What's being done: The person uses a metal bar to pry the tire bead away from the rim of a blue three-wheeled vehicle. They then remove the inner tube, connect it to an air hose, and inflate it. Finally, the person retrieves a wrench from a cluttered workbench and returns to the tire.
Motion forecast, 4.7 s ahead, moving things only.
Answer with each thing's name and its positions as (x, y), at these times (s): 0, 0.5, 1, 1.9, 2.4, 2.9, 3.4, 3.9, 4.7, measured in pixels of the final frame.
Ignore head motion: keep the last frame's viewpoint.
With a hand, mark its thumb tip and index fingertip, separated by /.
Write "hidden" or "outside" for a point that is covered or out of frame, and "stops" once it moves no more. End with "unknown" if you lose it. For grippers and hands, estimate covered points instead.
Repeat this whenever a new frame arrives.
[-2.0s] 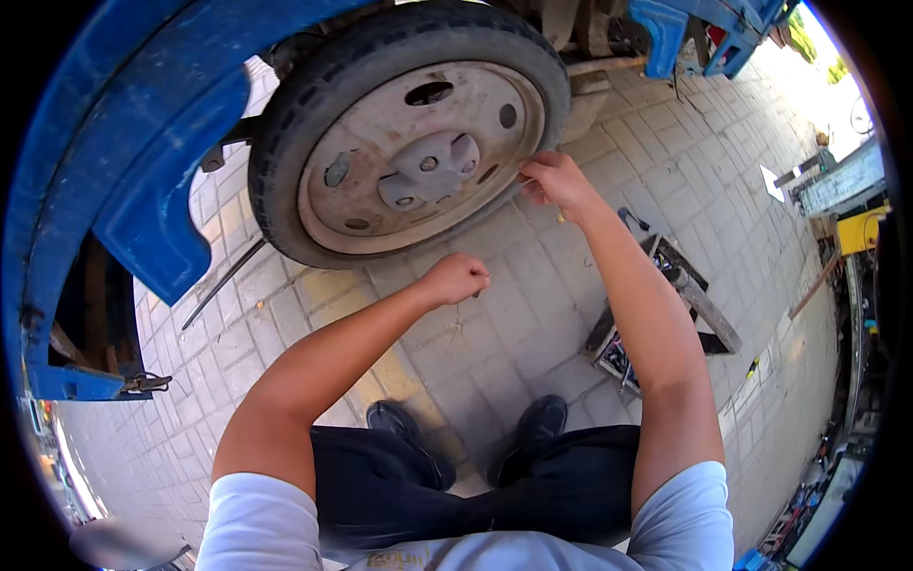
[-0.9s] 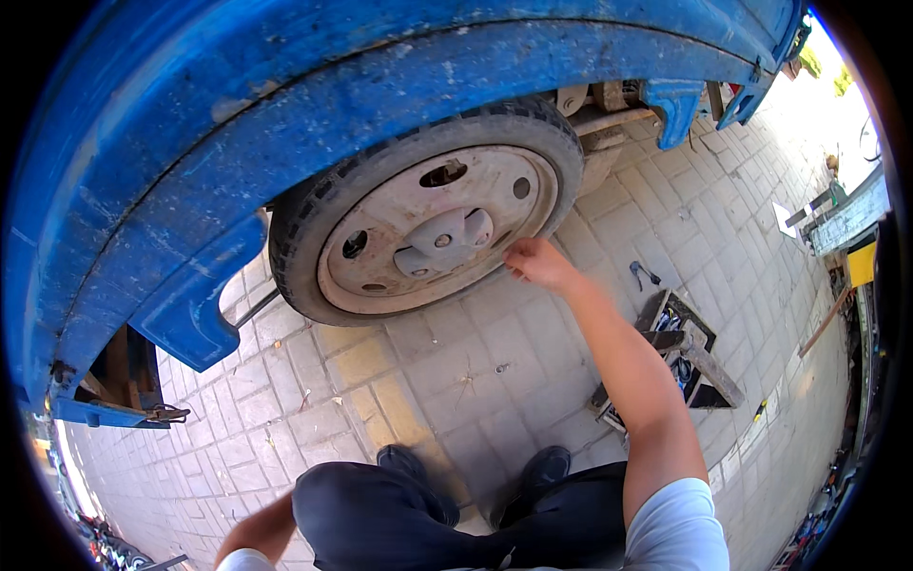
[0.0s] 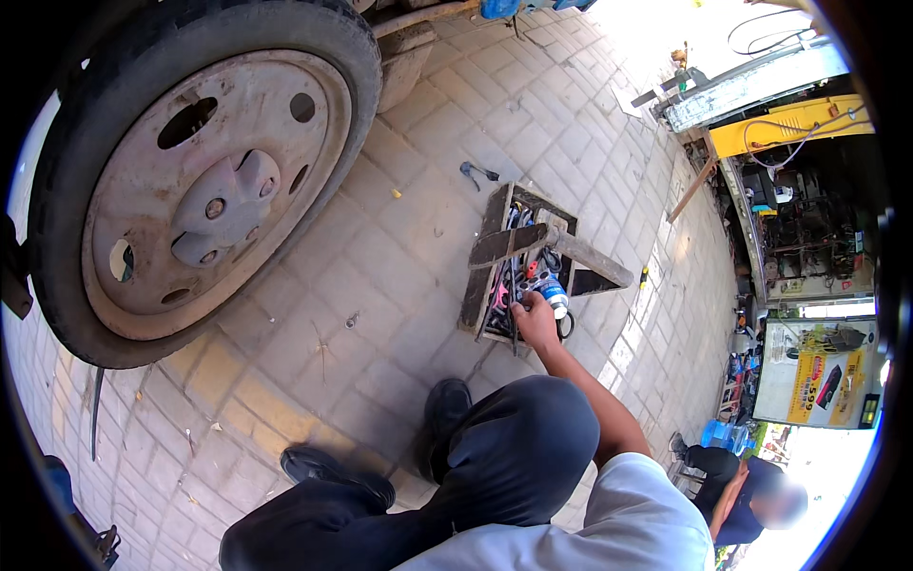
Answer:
long twisted metal tire lever: (514, 293) (519, 290) (425, 331) (416, 333) (416, 333) (416, 333) (412, 311) (443, 308) (447, 249)
short metal tire lever: hidden hidden hidden hidden hidden (459, 320) (441, 311) stops
right hand: (512, 306)/(521, 298) (520, 324)/(521, 332) (476, 355)/(480, 348) (500, 266)/(494, 266) (514, 253)/(509, 258) (472, 342)/(473, 347) (421, 338)/(425, 326) (451, 325)/(452, 318) (524, 348)/(508, 321)

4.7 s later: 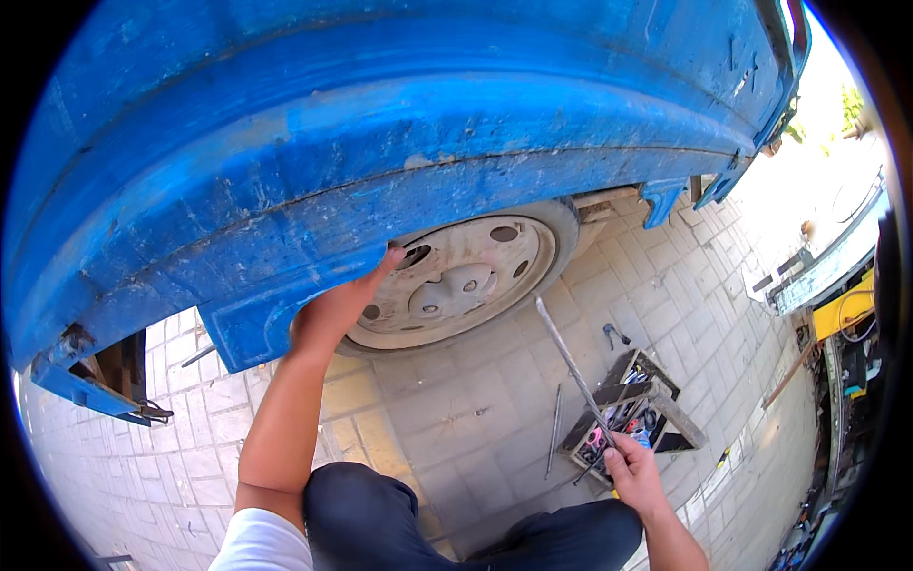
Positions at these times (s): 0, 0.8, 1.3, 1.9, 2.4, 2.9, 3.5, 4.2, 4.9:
long twisted metal tire lever: (578, 378) (514, 350) (610, 330) (542, 322) (603, 238) (575, 273) (589, 289) (579, 315) (513, 330)
left hand: (399, 258)/(365, 229) (355, 274)/(343, 245) (361, 283)/(320, 245) (409, 230)/(384, 204) (412, 225)/(398, 194) (433, 226)/(422, 199) (338, 318)/(302, 287) (354, 282)/(341, 256) (340, 309)/(330, 282)
right hand: (606, 455)/(601, 435) (577, 431)/(576, 404) (669, 425)/(669, 407) (624, 403)/(625, 385) (719, 263)/(705, 242) (712, 326)/(702, 298) (680, 367)/(680, 342) (592, 398)/(586, 404) (472, 358)/(459, 375)

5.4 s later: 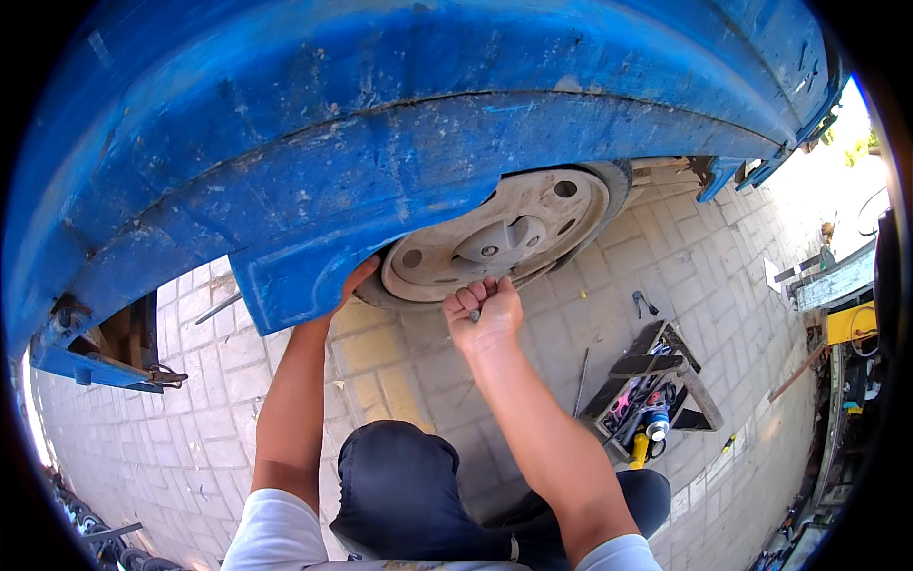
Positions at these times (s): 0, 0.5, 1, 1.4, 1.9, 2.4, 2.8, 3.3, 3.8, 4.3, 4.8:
long twisted metal tire lever: (499, 290) (518, 278) (503, 293) (503, 283) (514, 284) (497, 256) (468, 244) (450, 202) (402, 176) (389, 173) (436, 198)
short metal tire lever: (581, 383) (581, 383) (581, 383) (581, 383) (581, 383) (581, 383) (581, 383) (581, 383) (581, 383) (587, 390) (594, 370)
left hand: (378, 266)/(352, 229) (378, 290)/(338, 234) (391, 242)/(356, 182) (376, 251)/(346, 211) (366, 268)/(326, 207) (365, 301)/(319, 247) (401, 343)/(342, 271) (365, 277)/(309, 225) (346, 266)/(313, 223) (344, 272)/(316, 230) (364, 281)/(327, 226)
right hand: (501, 278)/(486, 283) (525, 259)/(502, 271) (528, 260)/(493, 286) (551, 249)/(513, 274) (483, 273)/(468, 302) (425, 314)/(432, 340) (404, 317)/(414, 329) (622, 404)/(629, 407) (619, 403)/(623, 400) (566, 394)/(572, 386) (584, 369)/(584, 366)

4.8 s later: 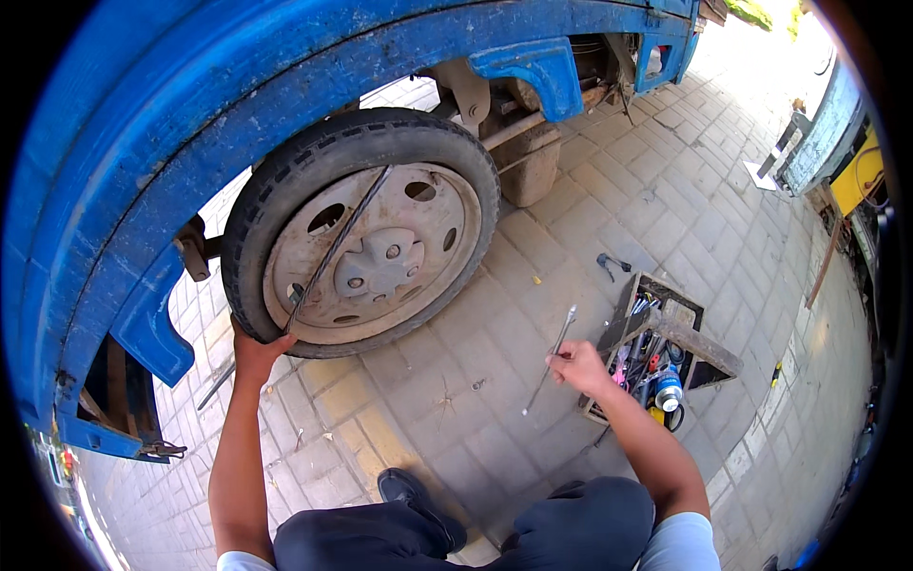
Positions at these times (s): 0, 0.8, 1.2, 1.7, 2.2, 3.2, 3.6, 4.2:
long twisted metal tire lever: (335, 246) (345, 263) (345, 265) (344, 288) (344, 261) (352, 252) (349, 257) (344, 268)
short metal tire lever: (551, 360) (539, 190) (548, 174) (529, 166) (553, 170) (548, 235) (508, 249) (416, 247)
left hand: (293, 338)/(254, 301) (309, 351)/(265, 313) (294, 352)/(249, 303) (286, 362)/(253, 321) (280, 339)/(237, 293) (275, 327)/(233, 273) (282, 334)/(237, 285) (313, 351)/(266, 317)
right hand: (552, 361)/(554, 357) (562, 205)/(574, 201) (556, 187)/(564, 185) (543, 177)/(551, 178) (531, 185)/(556, 189) (525, 240)/(538, 251) (525, 277)/(515, 302) (390, 275)/(400, 292)

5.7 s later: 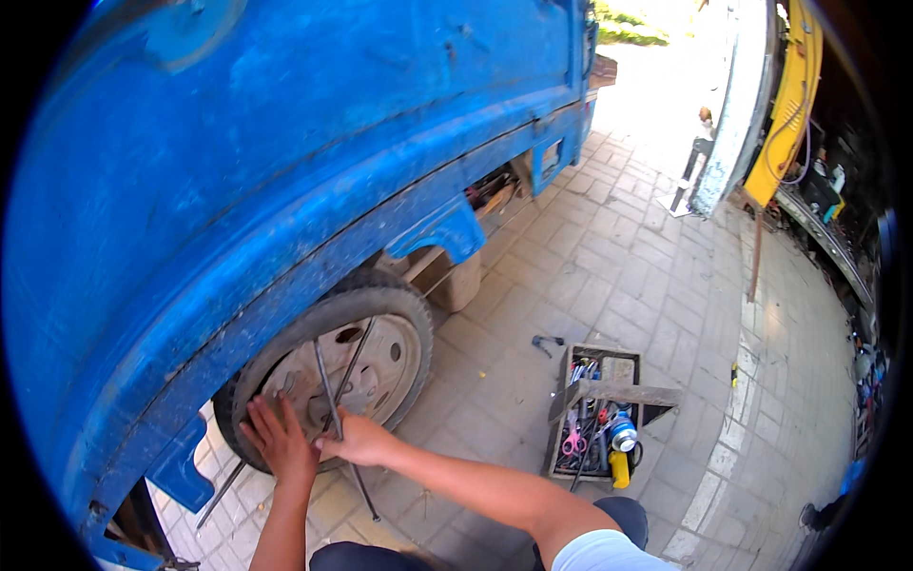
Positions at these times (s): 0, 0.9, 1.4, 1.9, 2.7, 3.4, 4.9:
long twisted metal tire lever: (341, 425) (509, 377) (549, 326) (562, 291) (518, 309) (490, 287) (486, 282)
short metal tire lever: (349, 371) (343, 376) (344, 365) (324, 373) (355, 375) (351, 388) (351, 382)
left hand: (323, 436)/(281, 394) (312, 422)/(291, 389) (307, 419)/(279, 389) (305, 436)/(279, 402) (321, 438)/(303, 405) (318, 445)/(305, 417) (322, 441)/(308, 417)
right hand: (324, 437)/(344, 419) (432, 358)/(438, 359) (521, 274)/(508, 282) (552, 255)/(545, 254) (483, 316)/(494, 318) (458, 308)/(469, 302) (453, 303)/(468, 296)

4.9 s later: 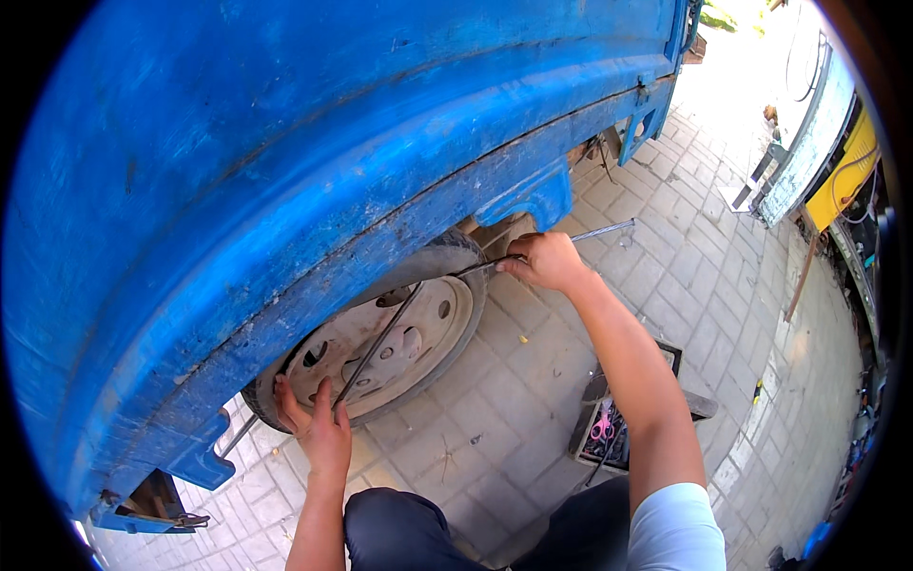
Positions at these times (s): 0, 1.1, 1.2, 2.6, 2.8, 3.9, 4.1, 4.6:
long twisted metal tire lever: (539, 250) (544, 256) (545, 256) (499, 354) (439, 371) (396, 363) (397, 358) (376, 344)
short metal tire lever: (377, 345) (368, 342) (368, 342) (367, 347) (367, 344) (405, 384) (403, 378) (473, 357)
left hand: (340, 408)/(326, 383) (318, 396)/(227, 399) (317, 397)/(227, 399) (320, 399)/(240, 410) (322, 396)/(243, 406) (360, 449)/(296, 405) (336, 438)/(259, 392) (308, 406)/(243, 385)
right hand: (500, 269)/(516, 262) (497, 274)/(522, 266) (496, 276)/(521, 267) (527, 417)/(522, 440) (420, 423)/(418, 436) (390, 360)/(386, 350) (384, 358)/(383, 349) (449, 354)/(444, 355)

